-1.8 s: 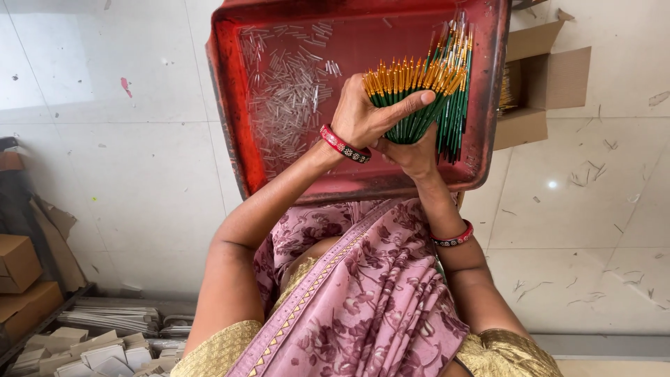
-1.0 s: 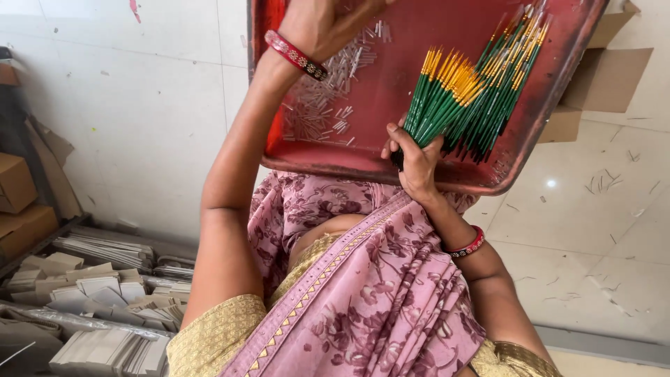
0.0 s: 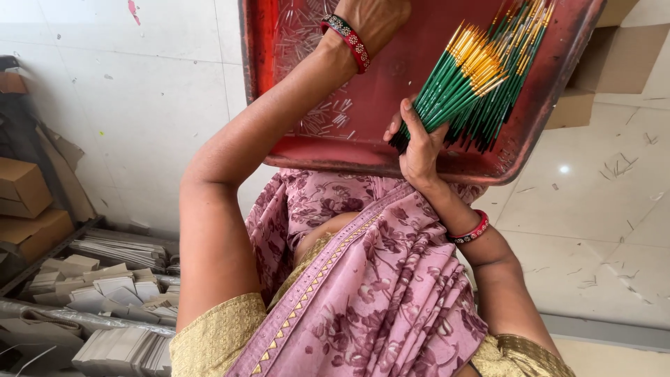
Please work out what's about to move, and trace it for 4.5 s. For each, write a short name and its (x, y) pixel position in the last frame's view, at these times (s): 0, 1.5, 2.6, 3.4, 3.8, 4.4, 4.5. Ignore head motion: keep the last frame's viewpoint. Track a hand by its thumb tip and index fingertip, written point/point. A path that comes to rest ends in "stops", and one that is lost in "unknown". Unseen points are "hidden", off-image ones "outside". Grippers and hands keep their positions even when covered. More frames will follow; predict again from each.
bundle of green paintbrushes: (452, 84) (460, 82) (520, 104) (531, 121) (524, 94) (529, 111) (529, 105)
single green paintbrush: hidden (453, 56) (470, 75) (442, 107) (406, 109) stops
right hand: (406, 103)/(408, 105) (414, 97)/(415, 103) (463, 103)/(468, 94) (460, 116)/(472, 109) (475, 96)/(485, 98) (460, 121)/(478, 106) (457, 117)/(476, 102)

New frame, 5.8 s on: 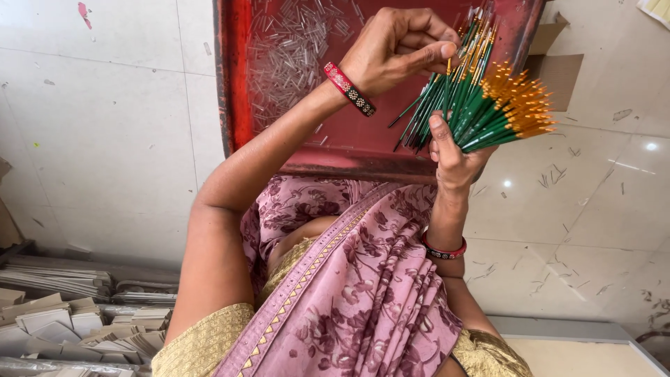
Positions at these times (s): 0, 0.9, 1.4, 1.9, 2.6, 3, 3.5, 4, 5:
bundle of green paintbrushes: (494, 111) (497, 120) (497, 101) (496, 111) (471, 112) (482, 101) (459, 101) (466, 99) (492, 98)
single green paintbrush: (446, 101) (399, 113) (399, 113) (399, 113) (399, 113) (399, 113) hidden hidden hidden
single green paintbrush: hidden (446, 99) (407, 110) (407, 110) (407, 110) hidden hidden hidden hidden
single green paintbrush: hidden hidden hidden (444, 94) (431, 96) (411, 96) hidden hidden hidden
left hand: (448, 47)/(456, 44) (444, 36)/(461, 32) (417, 51)/(417, 21) (431, 28)/(453, 22) (440, 44)/(437, 45) (409, 92)/(398, 61) (413, 80)/(414, 71) (325, 14)/(329, 13) (394, 37)/(394, 25)
right hand: (438, 116)/(450, 113) (438, 125)/(457, 115) (454, 101)/(459, 100) (437, 121)/(447, 114) (425, 116)/(445, 104) (442, 101)/(440, 108) (426, 106)/(424, 107) (425, 107)/(423, 107) (448, 104)/(451, 102)

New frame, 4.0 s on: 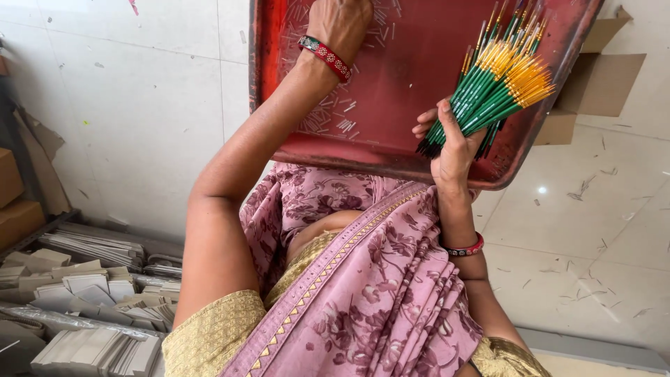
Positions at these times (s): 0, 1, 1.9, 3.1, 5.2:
bundle of green paintbrushes: (490, 96) (518, 96) (515, 119) (515, 109) (515, 83)
left hand: (349, 6)/(353, 5) (417, 29)/(417, 17) (461, 17)/(484, 10) (461, 24)/(481, 20) (382, 1)/outside
right hand: (446, 103)/(443, 104) (469, 101)/(473, 99) (451, 121)/(459, 116) (453, 115)/(462, 107) (468, 89)/(461, 97)

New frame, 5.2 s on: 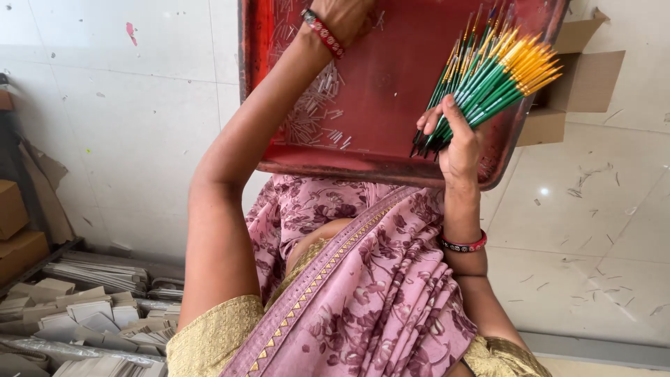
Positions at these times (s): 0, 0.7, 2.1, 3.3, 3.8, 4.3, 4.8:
bundle of green paintbrushes: (492, 89) (502, 109) (494, 113) (497, 108) (502, 114) (450, 115) (452, 114)
left hand: (364, 18)/(355, 6) (430, 43)/(445, 35) (437, 28)/(458, 23) (436, 53)/(444, 43) (441, 40)/(459, 34) (440, 62)/(432, 67) (424, 74)/(425, 68)
right hand: (448, 97)/(442, 105) (441, 115)/(446, 112) (438, 115)/(443, 113) (444, 116)/(453, 106) (442, 124)/(454, 112) (429, 119)/(442, 113) (421, 126)/(419, 128)

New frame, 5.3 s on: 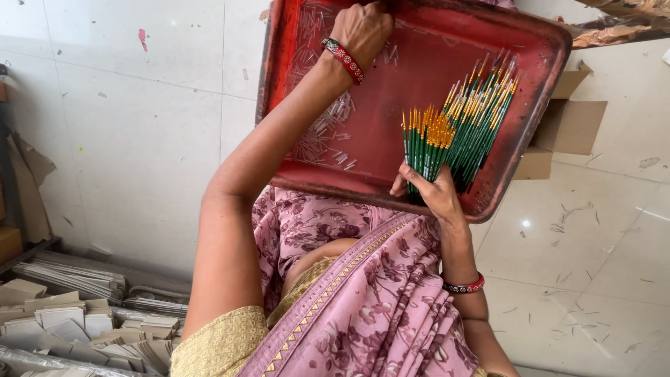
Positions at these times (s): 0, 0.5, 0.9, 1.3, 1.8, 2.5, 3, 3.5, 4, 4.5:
bundle of green paintbrushes: (427, 149) (451, 140) (474, 139) (505, 133) (505, 149) (470, 138) (502, 146) (502, 150) (510, 144) (504, 152)
left hand: (365, 27)/(369, 26) (380, 27)/(380, 31) unknown
right hand: (404, 167)/(401, 173) (420, 151)/(414, 157) (439, 147)/(434, 150) (459, 139)/(456, 138) (449, 152)/(453, 149) (445, 142)/(450, 143) (451, 142)/(458, 134) (445, 149)/(456, 145) (465, 137)/(465, 138) (449, 151)/(458, 147)

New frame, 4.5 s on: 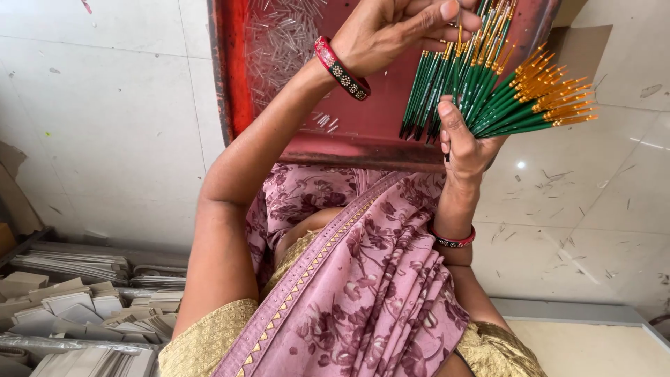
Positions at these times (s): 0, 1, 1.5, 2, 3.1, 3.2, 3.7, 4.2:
bundle of green paintbrushes: (511, 98) (504, 90) (507, 99) (492, 72) (484, 87) (492, 85) (500, 87) (509, 97)
clear plastic brush cap: hidden hidden hidden hidden hidden hidden (421, 12) (438, 4)
left hand: (441, 9)/(467, 0) (439, 34)/(445, 16) (446, 21)/(464, 15) unknown
right hand: (447, 103)/(457, 97) (453, 93)/(457, 84) (444, 102)/(450, 97) (467, 73)/(475, 75) (449, 85)/(462, 72) (452, 84)/(466, 67) (446, 93)/(450, 87) (444, 100)/(450, 96)

